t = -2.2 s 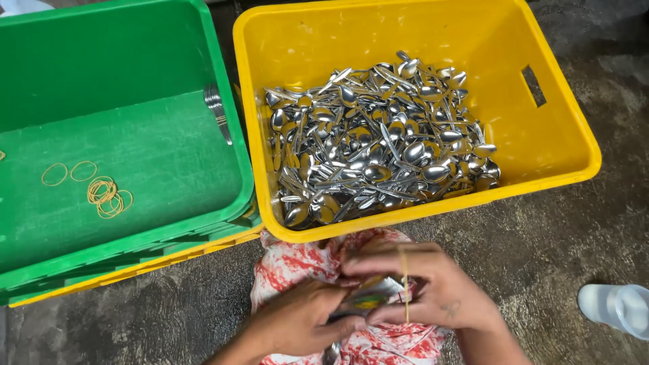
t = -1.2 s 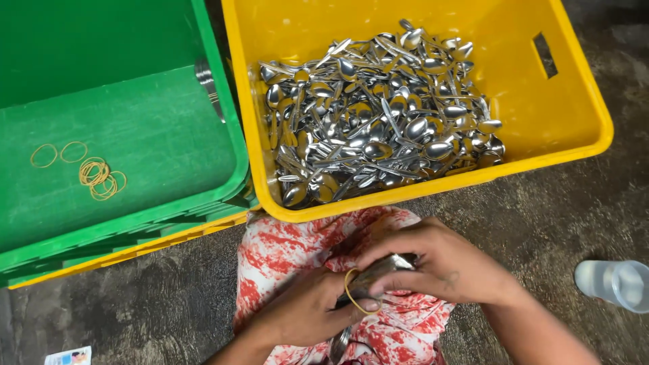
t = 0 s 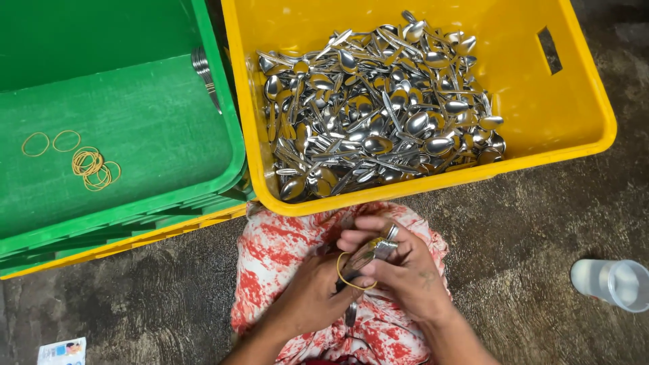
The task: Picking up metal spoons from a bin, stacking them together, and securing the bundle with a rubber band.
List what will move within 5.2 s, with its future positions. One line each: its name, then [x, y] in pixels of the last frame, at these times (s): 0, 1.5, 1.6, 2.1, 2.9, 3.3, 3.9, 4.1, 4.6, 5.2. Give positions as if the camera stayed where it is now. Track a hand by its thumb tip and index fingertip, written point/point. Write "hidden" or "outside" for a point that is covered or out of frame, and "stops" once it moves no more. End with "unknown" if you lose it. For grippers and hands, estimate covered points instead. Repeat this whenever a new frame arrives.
banded bundle of metal spoons: [363, 264] [373, 263] [369, 261] [369, 241] [356, 242] [358, 240] [337, 245] [344, 247] [313, 243] [352, 255]
yellow rubber band: [351, 274] [354, 279] [349, 282] [352, 260] [348, 257] [348, 253] [380, 256] [375, 251] [434, 275] [403, 272]
left hand: [369, 280]/[367, 270] [367, 293]/[370, 280] [368, 291]/[368, 280] [360, 267]/[362, 240] [364, 279]/[359, 281] [363, 280]/[360, 281] [352, 280]/[361, 271] [355, 277]/[364, 267] [322, 271]/[333, 265] [361, 296]/[367, 286]
right hand: [366, 266]/[359, 221] [357, 260]/[354, 250] [353, 257]/[352, 246] [375, 222]/[365, 214] [390, 235]/[404, 209] [361, 251]/[366, 241] [450, 277]/[428, 278] [417, 266]/[415, 243] [592, 311]/[567, 334] [436, 278]/[419, 194]

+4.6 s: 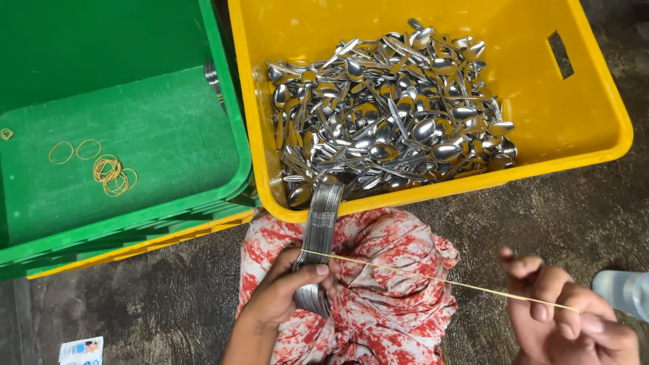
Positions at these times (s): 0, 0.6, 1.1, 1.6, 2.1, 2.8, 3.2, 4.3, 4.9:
banded bundle of metal spoons: [317, 246] [354, 258] [363, 314] [332, 269] [342, 269] [299, 287] [317, 277] [340, 256] [318, 264]
yellow rubber band: [436, 280] [404, 275] [361, 312] [371, 296] [362, 271] [297, 293] [318, 271] [338, 257] [337, 260]
left hand: [325, 274]/[337, 268] [362, 298]/[368, 289] [343, 349]/[346, 341] [333, 305]/[342, 298] [345, 304]/[349, 297] [306, 336]/[316, 323] [309, 314]/[317, 314] [345, 286]/[343, 282] [320, 293]/[329, 291]
right hand: [595, 319]/[570, 342] [434, 281]/[421, 199] [399, 265]/[372, 265] [446, 337]/[444, 362] [390, 262]/[375, 221] [381, 279]/[372, 266] [325, 283]/[330, 262] [346, 256]/[350, 248] [393, 295]/[385, 285]

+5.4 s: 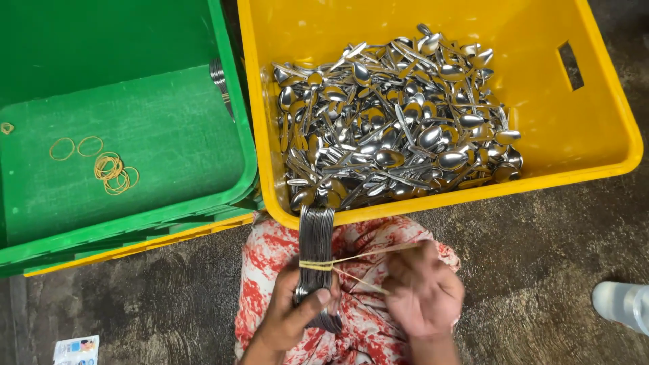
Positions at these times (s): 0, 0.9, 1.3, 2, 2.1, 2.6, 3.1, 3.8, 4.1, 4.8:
banded bundle of metal spoons: [316, 266] [313, 289] [324, 290] [342, 294] [343, 297] [349, 293] [342, 304] [265, 207] [218, 101] [198, 92]
yellow rubber band: [343, 264] [329, 282] [337, 286] [340, 295] [340, 297] [347, 294] [341, 305] [298, 215] [250, 131] [226, 111]
left hand: [329, 295]/[331, 292] [314, 326]/[322, 313] [325, 324]/[333, 319] [334, 317]/[340, 301] [333, 314]/[338, 299] [325, 314]/[328, 299] [316, 330]/[312, 326] [230, 217]/[171, 147] [198, 74]/[212, 73] [192, 52]/[193, 65]
right hand: [430, 258]/[431, 258] [385, 291]/[369, 295] [410, 271]/[400, 291] [385, 277]/[377, 260] [386, 275]/[374, 259] [365, 296]/[359, 278] [361, 316]/[355, 293] [295, 218]/[304, 214] [252, 157]/[248, 117] [407, 167]/[414, 141]

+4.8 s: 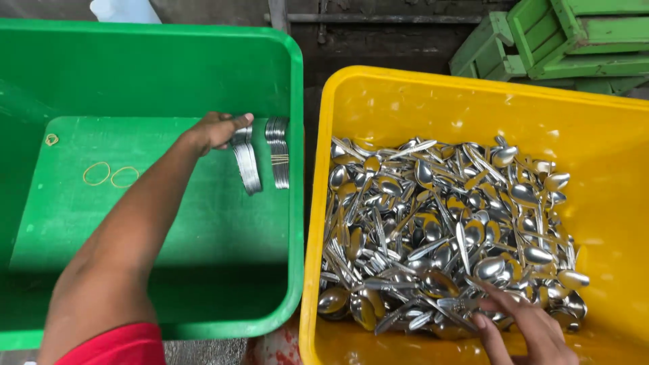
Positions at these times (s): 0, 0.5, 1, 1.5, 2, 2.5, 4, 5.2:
banded bundle of metal spoons: [244, 157] [260, 152] [265, 156] stops
yellow rubber band: [269, 193] [261, 164] [268, 166] stops
loose stack of metal spoons: hidden hidden hidden hidden hidden hidden [635, 303] [598, 286]
left hand: [249, 116]/[246, 125] [246, 156]/[240, 146] [135, 157]/[135, 157] [111, 169]/[105, 157] [373, 195]/[383, 168] [365, 175]/[362, 171] [434, 241]/[416, 230] [509, 304]/[499, 311]
right hand: [476, 318]/[489, 289] [472, 316]/[480, 295] [485, 308]/[485, 285] [480, 315]/[469, 292] [466, 180]/[473, 181] [431, 183]/[441, 171] outside [637, 262]/[636, 254]

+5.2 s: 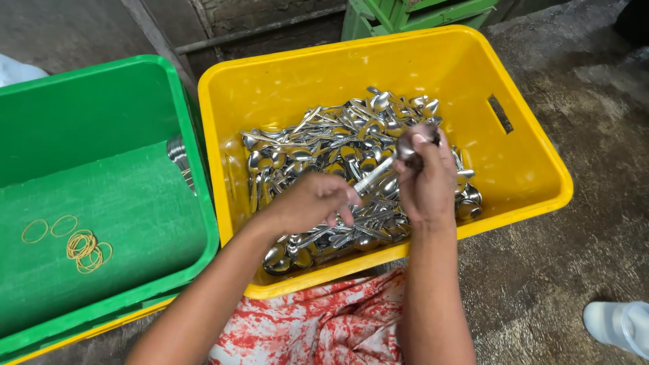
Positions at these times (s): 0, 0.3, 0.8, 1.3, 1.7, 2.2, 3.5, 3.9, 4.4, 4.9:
loose stack of metal spoons: [404, 160] [391, 167] [383, 168] [401, 167] [374, 174] [401, 172] [445, 161] [415, 160] [379, 176] [382, 178]
left hand: [349, 192]/[355, 205] [322, 170]/[320, 172] [313, 149]/[316, 148] [320, 188]/[329, 185] [337, 136]/[339, 136] [354, 176]/[347, 163] [388, 181]/[385, 172] [339, 123]/[344, 120] [331, 117]/[333, 107] [390, 127]/[391, 122]
right hand: [414, 133]/[415, 129] [412, 137]/[413, 122] [362, 153]/[367, 134] [398, 140]/[406, 116] [348, 162]/[361, 140] [415, 143]/[422, 121] [459, 136]/[471, 121] [400, 140]/[404, 128] [386, 140]/[380, 131] [375, 151]/[378, 125]

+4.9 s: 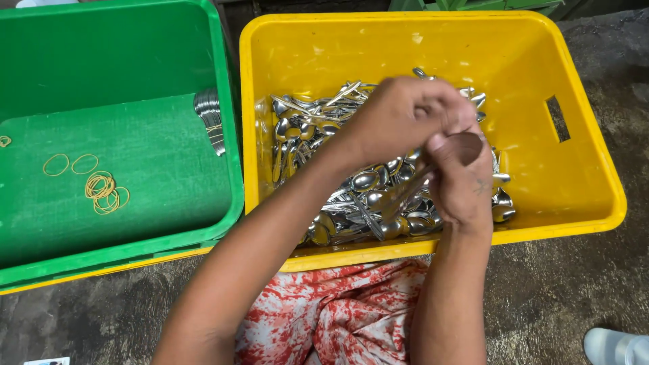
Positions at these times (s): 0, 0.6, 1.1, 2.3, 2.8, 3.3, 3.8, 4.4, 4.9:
loose stack of metal spoons: [431, 172] [444, 166] [410, 171] [442, 163] [432, 171] [404, 170] [415, 170] [424, 164] [416, 169]
left hand: [457, 117]/[456, 111] [366, 166]/[361, 166] [424, 157]/[406, 138] [337, 174]/[329, 168] [333, 147]/[336, 149] [410, 143]/[391, 131] [432, 125]/[417, 131] [329, 152]/[328, 150] [420, 123]/[419, 115]
right hand: [430, 141]/[438, 113] [451, 123]/[458, 126] [402, 154]/[415, 142] [453, 122]/[468, 118] [433, 126]/[443, 117] [391, 149]/[400, 123] [414, 148]/[423, 128] [415, 130]/[432, 130] [409, 146]/[420, 128]

